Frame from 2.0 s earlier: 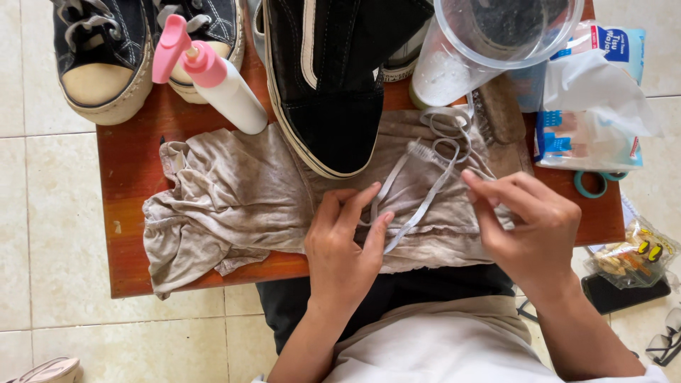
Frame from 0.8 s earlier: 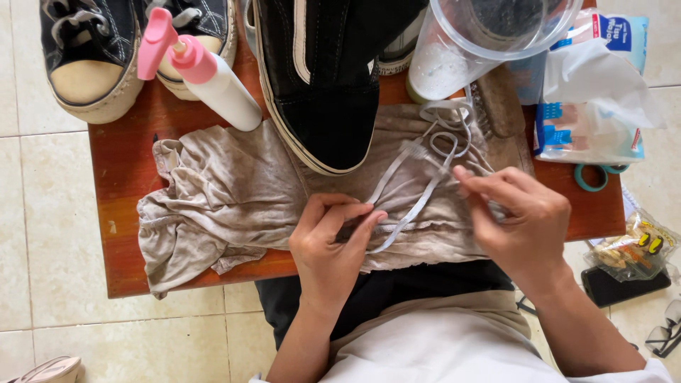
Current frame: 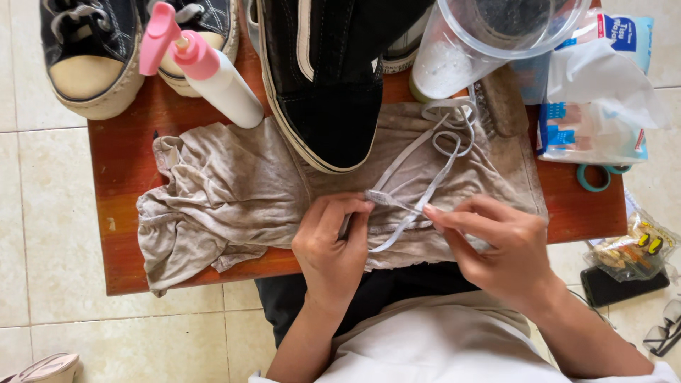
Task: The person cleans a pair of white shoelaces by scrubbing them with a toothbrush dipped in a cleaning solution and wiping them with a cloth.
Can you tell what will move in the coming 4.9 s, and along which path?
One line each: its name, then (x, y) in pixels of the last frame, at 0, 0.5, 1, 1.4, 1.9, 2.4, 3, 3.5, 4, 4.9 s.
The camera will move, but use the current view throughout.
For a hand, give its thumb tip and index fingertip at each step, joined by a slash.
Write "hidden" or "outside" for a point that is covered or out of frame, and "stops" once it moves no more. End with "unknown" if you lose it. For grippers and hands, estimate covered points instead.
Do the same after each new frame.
clear plastic toothbrush: (424, 214) (458, 176) (449, 187) (467, 169) (434, 203) (464, 169) (462, 172) (423, 220) (465, 178) (461, 172)
left hand: (360, 201)/(367, 206) (352, 206)/(364, 198) (349, 206)/(366, 192) (361, 195)/(363, 185) (370, 199)/(359, 195) (367, 198)/(349, 196) (367, 198)/(349, 199) (355, 207)/(350, 201) stops
right hand: (444, 213)/(435, 204) (462, 198)/(453, 185) (465, 194)/(453, 178) (474, 182)/(468, 166) (449, 204)/(444, 194) (467, 191)/(456, 177) (467, 191)/(458, 177) (446, 221)/(431, 210) (465, 196)/(459, 181) (469, 187)/(455, 174)

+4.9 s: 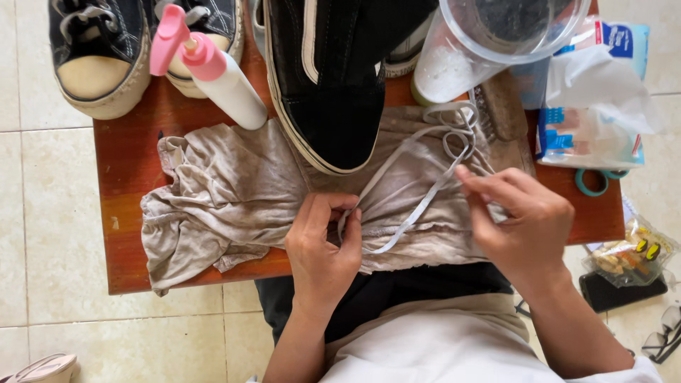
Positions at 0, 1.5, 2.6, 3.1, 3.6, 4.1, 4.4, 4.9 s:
clear plastic toothbrush: (460, 176) (448, 194) (566, 137) (524, 34) (489, 62) stops
white shoelace: (421, 181) (423, 180) (438, 169) (443, 148) (416, 195) (444, 222) (459, 217) (362, 260)
left hand: (351, 212)/(353, 206) (348, 213)/(358, 209) (392, 219)/(405, 214) (400, 186)/(412, 182) (368, 223)/(365, 222) (433, 238)/(407, 158) (379, 219)/(404, 207) (312, 278)/(360, 266)
right hand: (467, 190)/(453, 177) (454, 207)/(446, 194) (584, 148)/(603, 145) (567, 20)/outside (414, 197)/(404, 148) (535, 245)/(499, 245) (658, 224)/(607, 213) (382, 237)/(387, 235)

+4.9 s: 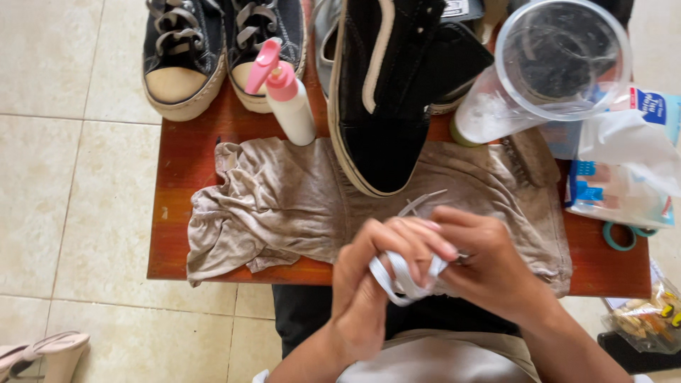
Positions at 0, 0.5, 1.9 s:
white shoelace: (406, 271) (359, 267) (282, 197)
black sneaker with white side stripe: (388, 80) (388, 80) (379, 149)
left hand: (382, 273)/(415, 272) (363, 244)/(379, 225) (382, 243)/(326, 192)
right hand: (420, 254)/(424, 254) (368, 241)/(350, 224) (434, 306)/(446, 304)

